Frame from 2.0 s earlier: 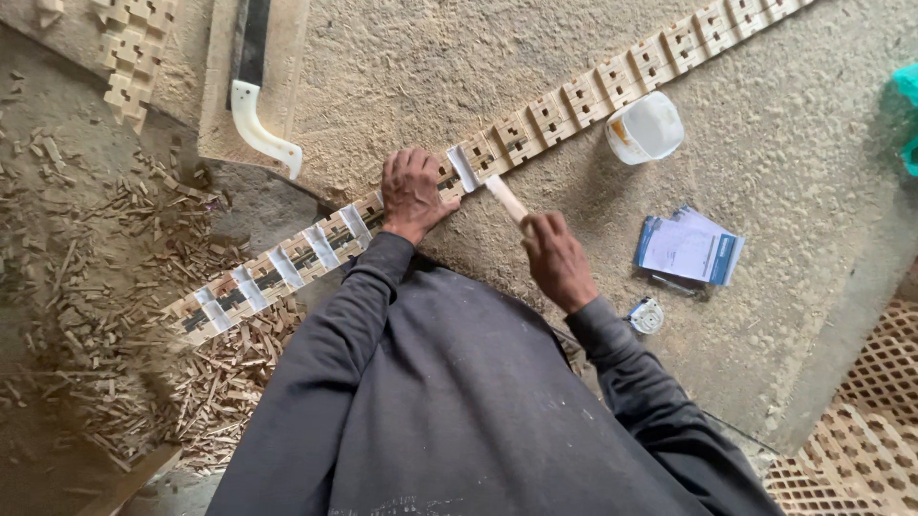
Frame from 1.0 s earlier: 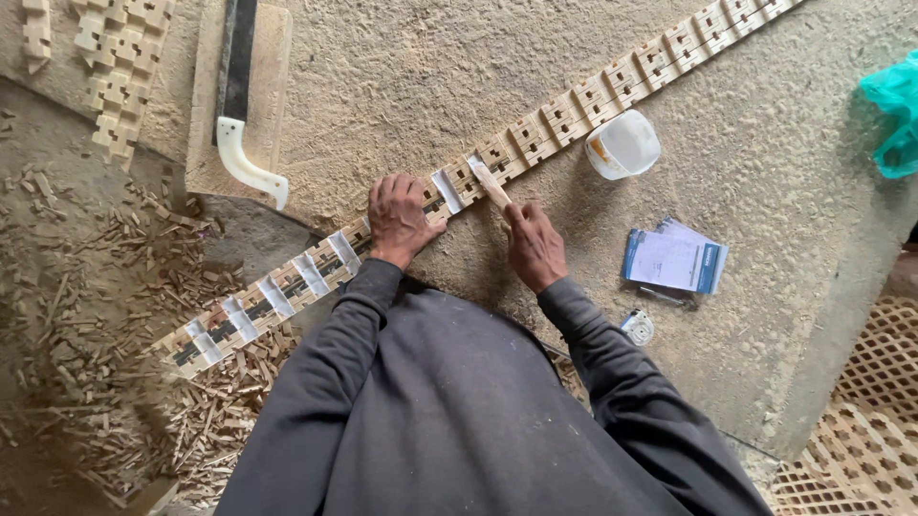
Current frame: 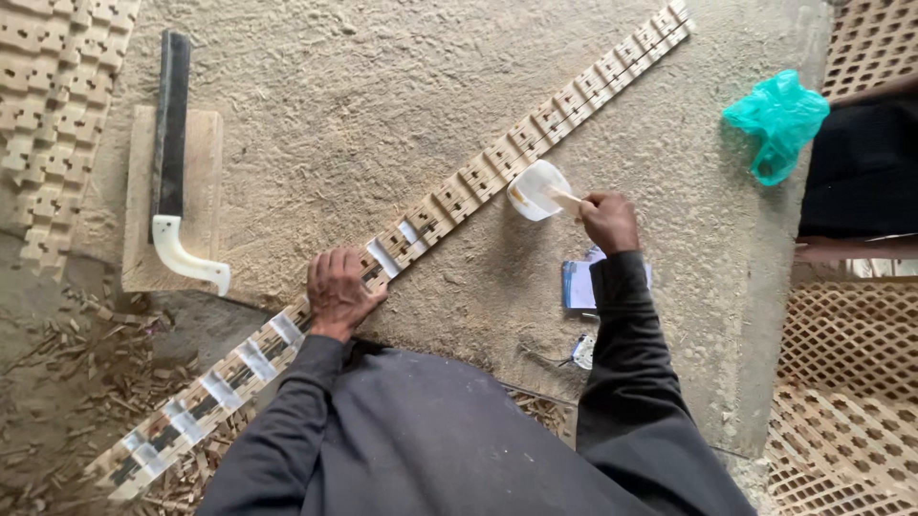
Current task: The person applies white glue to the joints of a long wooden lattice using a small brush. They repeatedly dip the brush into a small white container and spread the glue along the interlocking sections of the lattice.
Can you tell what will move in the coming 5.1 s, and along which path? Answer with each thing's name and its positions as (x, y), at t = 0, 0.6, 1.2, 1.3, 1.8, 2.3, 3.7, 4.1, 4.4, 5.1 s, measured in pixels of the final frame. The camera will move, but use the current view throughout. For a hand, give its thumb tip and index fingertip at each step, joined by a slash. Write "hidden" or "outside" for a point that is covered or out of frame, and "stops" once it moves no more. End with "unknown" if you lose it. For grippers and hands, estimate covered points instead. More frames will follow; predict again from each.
flat wooden glue stick: (569, 199) (563, 202) (557, 200) (556, 202) (471, 247) (412, 246) (412, 247) (435, 273) (446, 234) (441, 232)
long notched wooden lattice strips: (436, 218) (421, 230) (422, 227) (421, 226) (422, 225) (426, 223) stops
left hand: (388, 283)/(354, 261) (371, 305)/(340, 266) (370, 301)/(344, 265) (371, 303)/(345, 266) (372, 299)/(344, 262) stops
right hand: (579, 206)/(575, 207) (580, 211)/(576, 210) (572, 204)/(569, 205) (573, 214)/(569, 215) (493, 263)/(487, 250) (435, 269)/(423, 257) (435, 280)/(426, 265) (461, 306)/(449, 288) (468, 264)/(458, 247) (463, 271)/(456, 253)

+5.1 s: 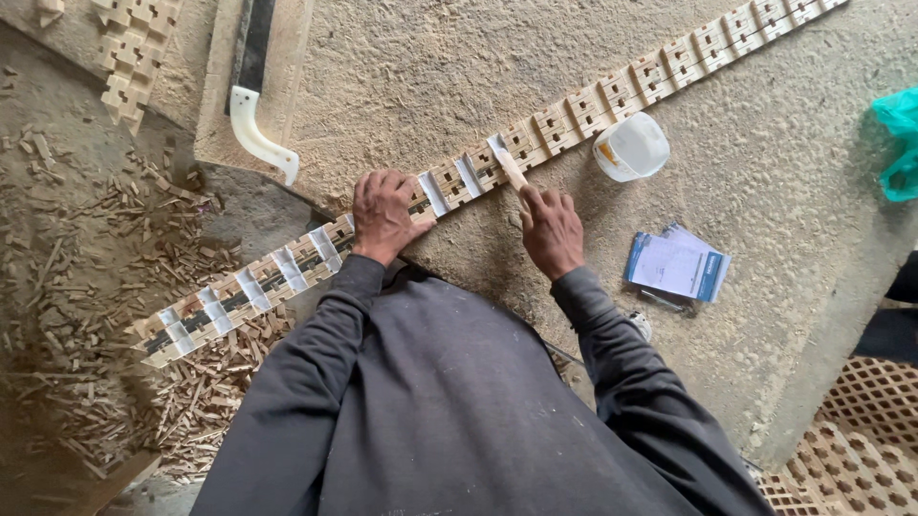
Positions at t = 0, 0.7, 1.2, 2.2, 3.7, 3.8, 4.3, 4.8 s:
flat wooden glue stick: (512, 171) (530, 205) (480, 179) (672, 166) (527, 174) (524, 170) (512, 159) (525, 194)
long notched wooden lattice strips: (501, 155) (502, 156) (499, 152) (468, 172) stops
left hand: (427, 220)/(410, 186) (428, 221)/(409, 186) (430, 217)/(409, 183) (395, 244)/(377, 204) (461, 205)/(442, 169) stops
right hand: (525, 218)/(523, 196) (541, 248)/(540, 229) (496, 221)/(492, 202) (687, 183)/(686, 177) (548, 190)/(543, 177) (537, 189)/(536, 176) (529, 191)/(524, 178) (539, 235)/(536, 218)

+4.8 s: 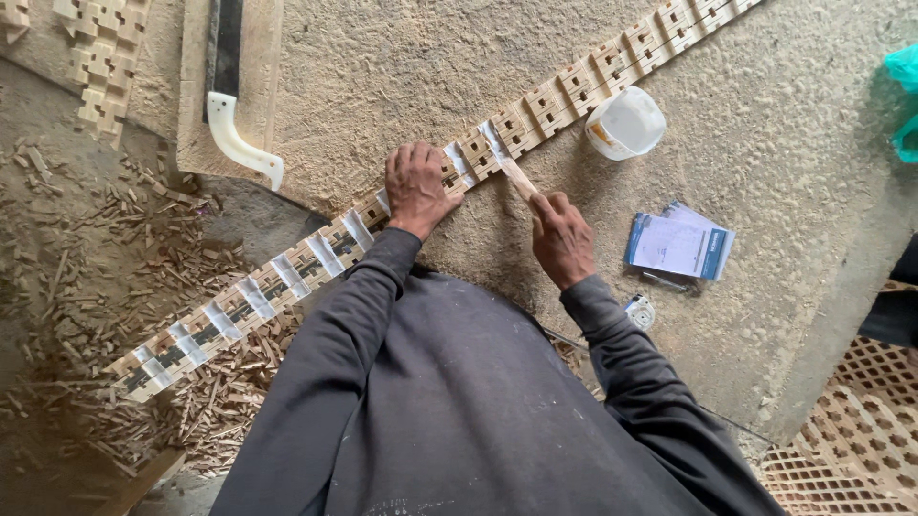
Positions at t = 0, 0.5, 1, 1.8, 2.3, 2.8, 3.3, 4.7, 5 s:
flat wooden glue stick: (519, 181) (501, 137) (512, 173) (659, 144) (641, 138) (634, 141) (542, 164) (496, 162) (485, 143)
long notched wooden lattice strips: (459, 163) (459, 163) (457, 163) (409, 195) stops
left hand: (459, 192)/(435, 163) (454, 192)/(434, 163) (455, 192)/(434, 164) (407, 222)/(385, 190) stops
right hand: (536, 222)/(532, 205) (520, 173)/(514, 157) (527, 217)/(526, 202) (667, 153)/(662, 148) (658, 145)/(650, 142) (653, 148)/(651, 151) (563, 181)/(558, 170) (522, 208)/(515, 190) (508, 183)/(502, 167)

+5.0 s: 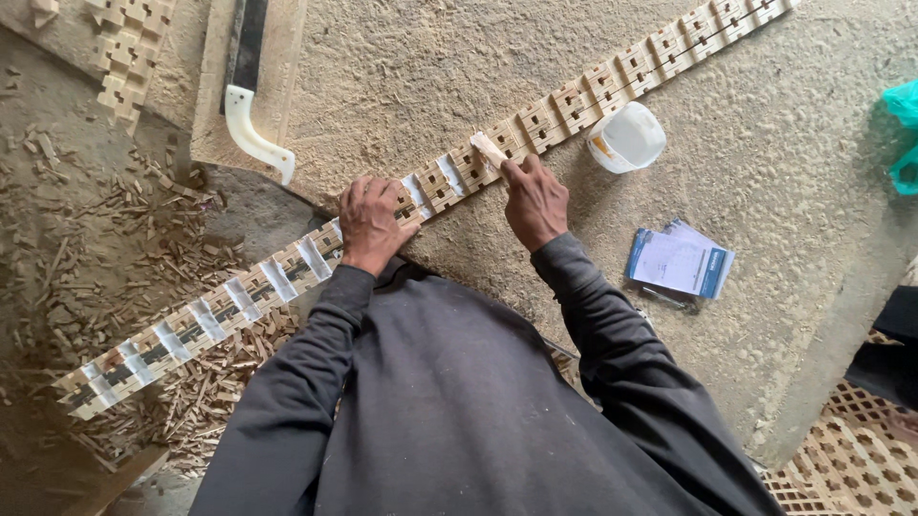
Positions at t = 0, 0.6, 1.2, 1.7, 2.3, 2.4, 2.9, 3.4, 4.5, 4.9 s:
flat wooden glue stick: (492, 153) (506, 188) (530, 198) (668, 163) (638, 150) (640, 150) (660, 152) (547, 178) (523, 184) (534, 190)
long notched wooden lattice strips: (416, 196) (419, 196) (419, 197) (398, 212) (401, 213) (400, 214) (403, 215) (434, 194) stops
left hand: (410, 227)/(395, 189) (414, 225)/(393, 188) (419, 224)/(394, 188) (395, 244)/(375, 199) (418, 250)/(383, 187) (418, 249)/(382, 185) (434, 242)/(396, 176) (462, 205)/(443, 164) stops
right hand: (513, 193)/(508, 178) (518, 232)/(517, 213) (542, 241)/(540, 228) (683, 174)/(676, 168) (654, 151)/(655, 150) (656, 154)/(658, 154) (673, 172)/(671, 171) (566, 193)/(561, 179) (532, 222)/(530, 204) (549, 230)/(544, 215)

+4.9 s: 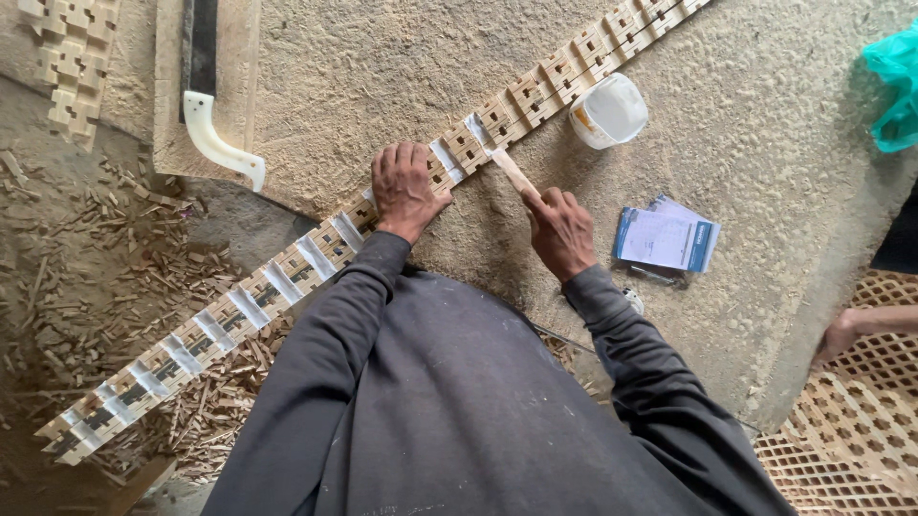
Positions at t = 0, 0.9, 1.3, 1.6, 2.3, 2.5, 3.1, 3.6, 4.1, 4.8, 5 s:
flat wooden glue stick: (515, 175) (494, 139) (503, 169) (508, 175) (690, 109) (672, 103) (717, 141) (690, 169) (676, 171) (655, 155) (649, 157)
long notched wooden lattice strips: (416, 183) (416, 183) (415, 184) (416, 184) (410, 182) (402, 189) (374, 217) stops
small white glue container: (608, 112) (608, 112) (608, 112) (608, 112) (608, 112) (606, 113) (654, 156) (644, 145) stops
left hand: (449, 194)/(421, 153) (445, 192)/(418, 151) (447, 193)/(420, 153) (443, 191)/(419, 153) (445, 190)/(416, 154) (434, 198)/(409, 164) (400, 230)/(384, 188) stops
right hand: (533, 215)/(526, 200) (523, 175)/(516, 163) (521, 212)/(518, 193) (527, 215)/(520, 200) (651, 130)/(653, 136) (635, 121)/(636, 129) (689, 163)/(691, 165) (703, 184)/(706, 181) (692, 176)/(690, 175) (668, 164)/(676, 162) (664, 161)/(670, 163)

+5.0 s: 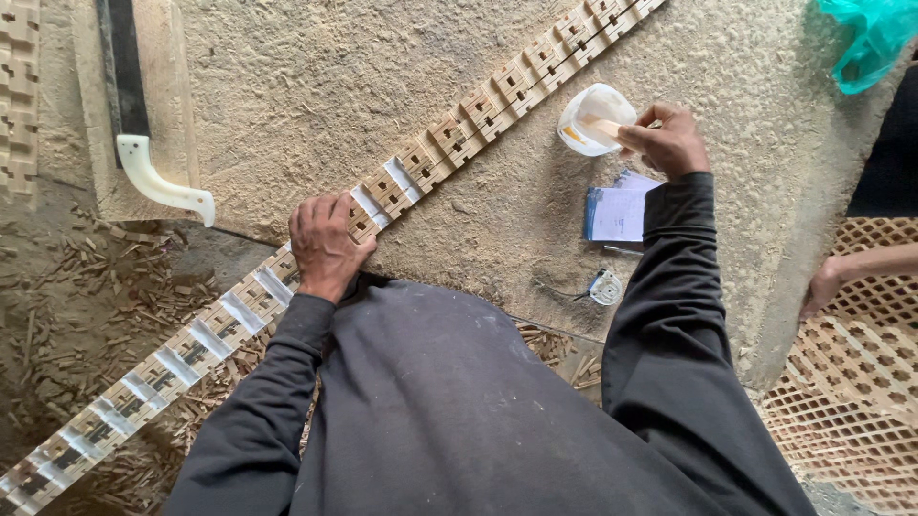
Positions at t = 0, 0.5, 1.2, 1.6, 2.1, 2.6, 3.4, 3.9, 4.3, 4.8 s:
flat wooden glue stick: (610, 130) (626, 137) (464, 162) (448, 152) (461, 175) (460, 160) (449, 156) (467, 184) (505, 177) (625, 141)
right hand: (625, 133)/(631, 134) (641, 154)/(645, 147) (481, 177)/(476, 163) (466, 178)/(459, 168) (480, 219)/(474, 201) (486, 199)/(478, 185) (480, 194)/(471, 179) (484, 226)/(477, 205) (519, 219)/(513, 198) (642, 148)/(640, 145)

